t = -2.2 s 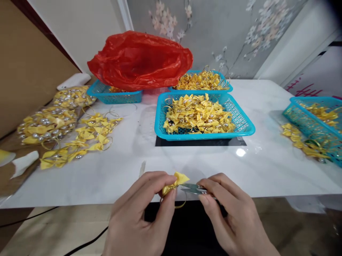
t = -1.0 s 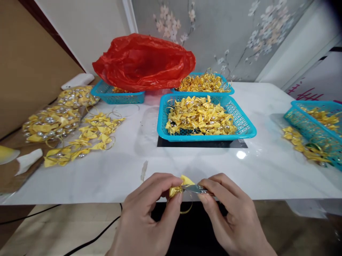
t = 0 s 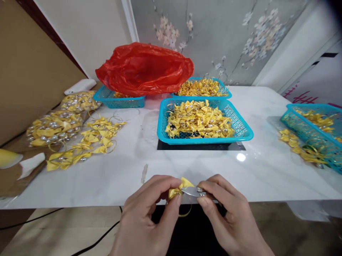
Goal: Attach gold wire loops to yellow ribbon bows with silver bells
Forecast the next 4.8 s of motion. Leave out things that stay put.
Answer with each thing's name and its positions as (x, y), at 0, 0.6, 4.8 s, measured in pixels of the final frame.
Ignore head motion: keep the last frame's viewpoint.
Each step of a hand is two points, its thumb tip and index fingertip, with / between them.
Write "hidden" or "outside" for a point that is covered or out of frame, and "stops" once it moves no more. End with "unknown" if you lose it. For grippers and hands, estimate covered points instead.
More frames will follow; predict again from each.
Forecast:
yellow ribbon bow with silver bell and gold loop: (180, 188) (173, 183) (33, 175)
metal thread snips: (197, 192) (222, 166) (221, 160)
left hand: (176, 193)/(185, 187) (172, 186)/(173, 176) unknown
right hand: (203, 196)/(194, 194) (225, 169)/(223, 161) unknown

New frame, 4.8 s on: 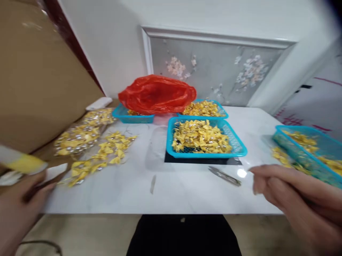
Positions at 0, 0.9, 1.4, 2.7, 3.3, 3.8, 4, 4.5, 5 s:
needle with yellow thread: hidden (268, 121) (267, 123) (206, 193) (198, 188) (200, 192) (200, 193) (196, 192) (200, 191)

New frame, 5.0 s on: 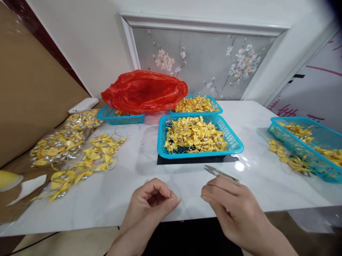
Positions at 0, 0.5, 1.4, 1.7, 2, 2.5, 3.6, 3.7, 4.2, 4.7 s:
needle with yellow thread: (192, 198) (197, 200) (225, 188) (237, 167) (251, 163) (243, 165) (202, 187) (204, 184) (203, 187) (203, 184)
left hand: (180, 197)/(169, 199) (182, 203)/(173, 206) (172, 208)/(161, 209) (178, 204)/(172, 200) (164, 143)/(166, 140) (168, 129)/(170, 135) (200, 193)/(202, 193) (205, 196)/(206, 197) (209, 196)/(211, 206) (217, 212)/(213, 204)
right hand: (209, 193)/(202, 203) (216, 192)/(210, 199) (278, 161)/(271, 156) (263, 157)/(255, 154) (269, 167)/(257, 158) (260, 178)/(246, 167) (208, 185)/(206, 184) (209, 180)/(207, 179) (207, 188)/(205, 183) (210, 187)/(204, 182)

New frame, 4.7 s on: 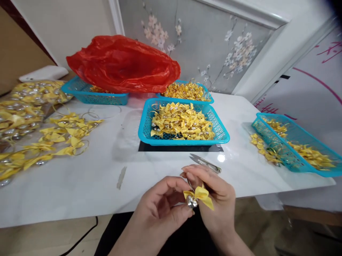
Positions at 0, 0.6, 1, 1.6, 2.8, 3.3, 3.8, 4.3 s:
needle with yellow thread: (183, 174) (190, 203) hidden hidden (197, 216) (193, 217) (201, 204) (199, 203)
yellow ribbon bow with silver bell and gold loop: (197, 197) (179, 188) (182, 191) (179, 193) (181, 194) (184, 199) (177, 200) (177, 203)
left hand: (195, 203)/(192, 195) (167, 195)/(179, 193) (172, 200)/(180, 198) (169, 201)/(180, 196) (175, 198)/(183, 197) (175, 198)/(180, 205) (178, 209)/(181, 208) (177, 211)/(182, 206)
right hand: (190, 178)/(184, 172) (187, 211)/(193, 204) (184, 200)/(181, 201) (187, 201)/(181, 200) (185, 188)/(185, 197) (184, 191)/(184, 210) (181, 196)/(184, 216) (180, 195)/(185, 220)

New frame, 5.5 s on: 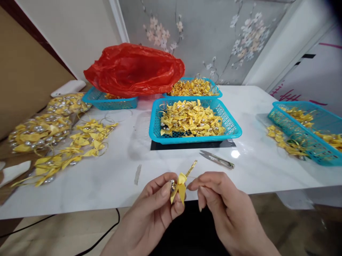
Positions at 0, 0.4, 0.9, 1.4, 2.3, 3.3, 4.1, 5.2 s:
needle with yellow thread: (188, 187) (183, 184) (184, 180) (191, 186) hidden hidden hidden hidden
yellow ribbon bow with silver bell and gold loop: (179, 188) (174, 181) (175, 180) (183, 189) (184, 191) (185, 192) stops
left hand: (174, 186)/(174, 176) (173, 184)/(176, 175) (175, 183)/(173, 174) (181, 188)/(181, 184) (183, 187)/(187, 186) (185, 185)/(186, 186) (187, 190)/(189, 194) (184, 187)/(185, 191)
right hand: (206, 188)/(195, 184) (200, 186)/(182, 182) (198, 184)/(182, 184) (200, 186)/(186, 190) (194, 188)/(182, 192) (198, 191)/(183, 196) (194, 193)/(184, 198) (193, 195)/(183, 199)

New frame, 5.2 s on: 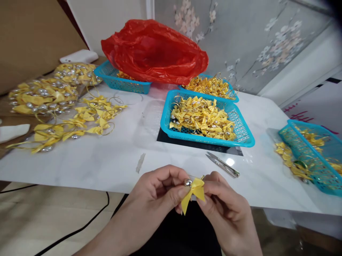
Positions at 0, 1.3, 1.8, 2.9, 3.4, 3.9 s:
needle with yellow thread: hidden hidden hidden (181, 184) (199, 184) (218, 184)
yellow ribbon bow with silver bell and gold loop: (193, 190) (198, 187) (197, 193) (179, 181) (151, 155) (159, 169)
left hand: (193, 184)/(193, 189) (188, 194)/(200, 195) (198, 204)/(193, 198) (184, 188)/(184, 187) (150, 160)/(147, 158) (156, 173)/(151, 170)
right hand: (200, 194)/(189, 196) (202, 192)/(197, 195) (197, 193)/(194, 198) (196, 196)/(174, 191) unknown

